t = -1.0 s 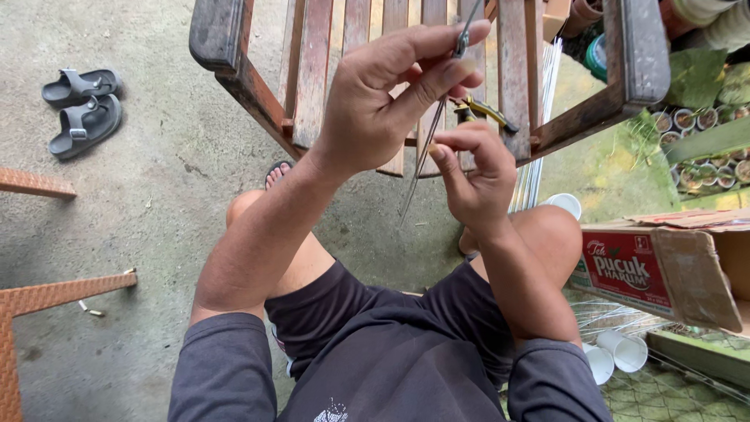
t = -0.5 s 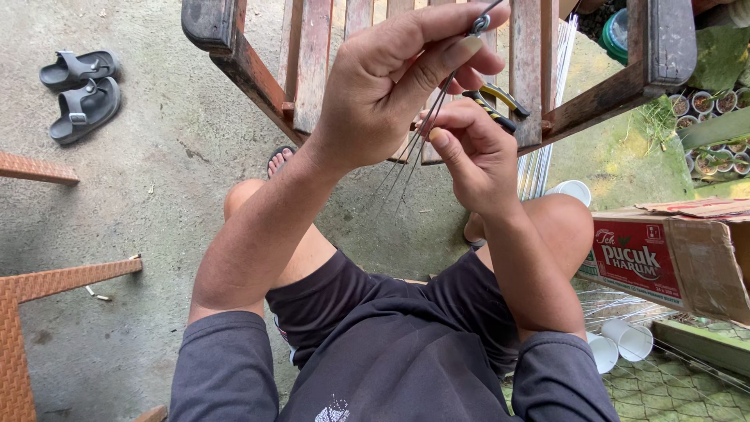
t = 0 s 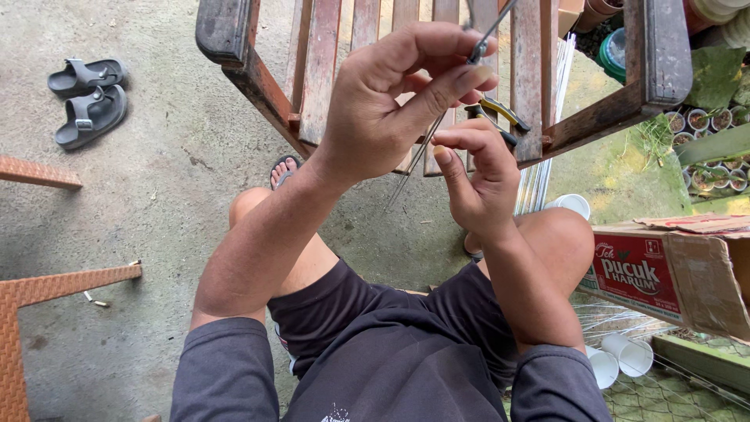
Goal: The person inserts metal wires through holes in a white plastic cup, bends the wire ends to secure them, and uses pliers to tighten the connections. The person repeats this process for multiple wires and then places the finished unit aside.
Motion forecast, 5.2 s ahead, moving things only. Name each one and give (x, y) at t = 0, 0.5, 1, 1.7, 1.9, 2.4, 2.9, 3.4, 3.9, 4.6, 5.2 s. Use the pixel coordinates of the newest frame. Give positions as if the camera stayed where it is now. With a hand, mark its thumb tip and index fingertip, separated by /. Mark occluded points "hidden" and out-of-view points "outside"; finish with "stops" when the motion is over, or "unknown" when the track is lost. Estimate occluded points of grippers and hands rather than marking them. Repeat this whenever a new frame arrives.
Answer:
wire hanger with hook: (451, 96) (446, 94) (424, 85) (408, 83) (421, 82) (427, 103) (411, 94) (443, 108) (444, 107) (425, 110) (425, 121)
left hand: (466, 86)/(475, 50) (457, 84)/(463, 49) (438, 70)/(441, 12) (411, 56)/(422, 7) (420, 62)/(438, 16) (443, 89)/(455, 39) (426, 75)/(436, 38) (451, 94)/(477, 45) (453, 92)/(475, 41) (444, 92)/(451, 66) (447, 102)/(450, 82)
right hand: (439, 149)/(444, 135) (417, 146)/(427, 135) (412, 144)/(420, 132) (407, 146)/(415, 139) (425, 137)/(425, 131) (415, 148)/(427, 142) (407, 148)/(420, 145) (448, 141)/(440, 130) (440, 150)/(437, 149) (432, 149)/(441, 142) (415, 144)/(429, 142)

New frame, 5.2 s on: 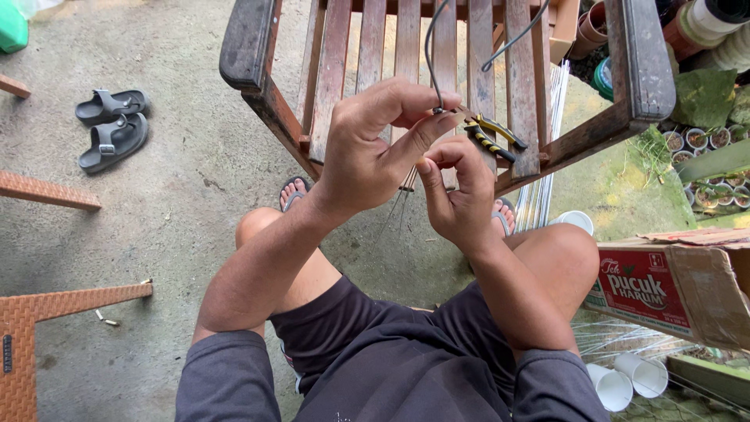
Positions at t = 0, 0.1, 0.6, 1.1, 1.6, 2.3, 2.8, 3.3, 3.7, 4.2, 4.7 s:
wire hanger with hook: (428, 138) (426, 133) (423, 129) (421, 125) (411, 112) (451, 88) (454, 50) outside outside outside (444, 7)
left hand: (447, 121)/(449, 102) (445, 118)/(449, 97) (438, 113)/(451, 85) (436, 107)/(447, 82) (423, 80)/(433, 43) (428, 139)/(435, 108) (428, 141)/(432, 113) (439, 133)/(441, 113) (434, 130)/(430, 107) (419, 142)/(423, 132) (410, 143)/(415, 124)
right hand: (419, 160)/(432, 159) (418, 158)/(429, 156) (414, 153)/(423, 155) (416, 153)/(425, 154) (414, 195)/(410, 192) (436, 173)/(423, 165) (456, 73)/(442, 71) outside outside outside outside

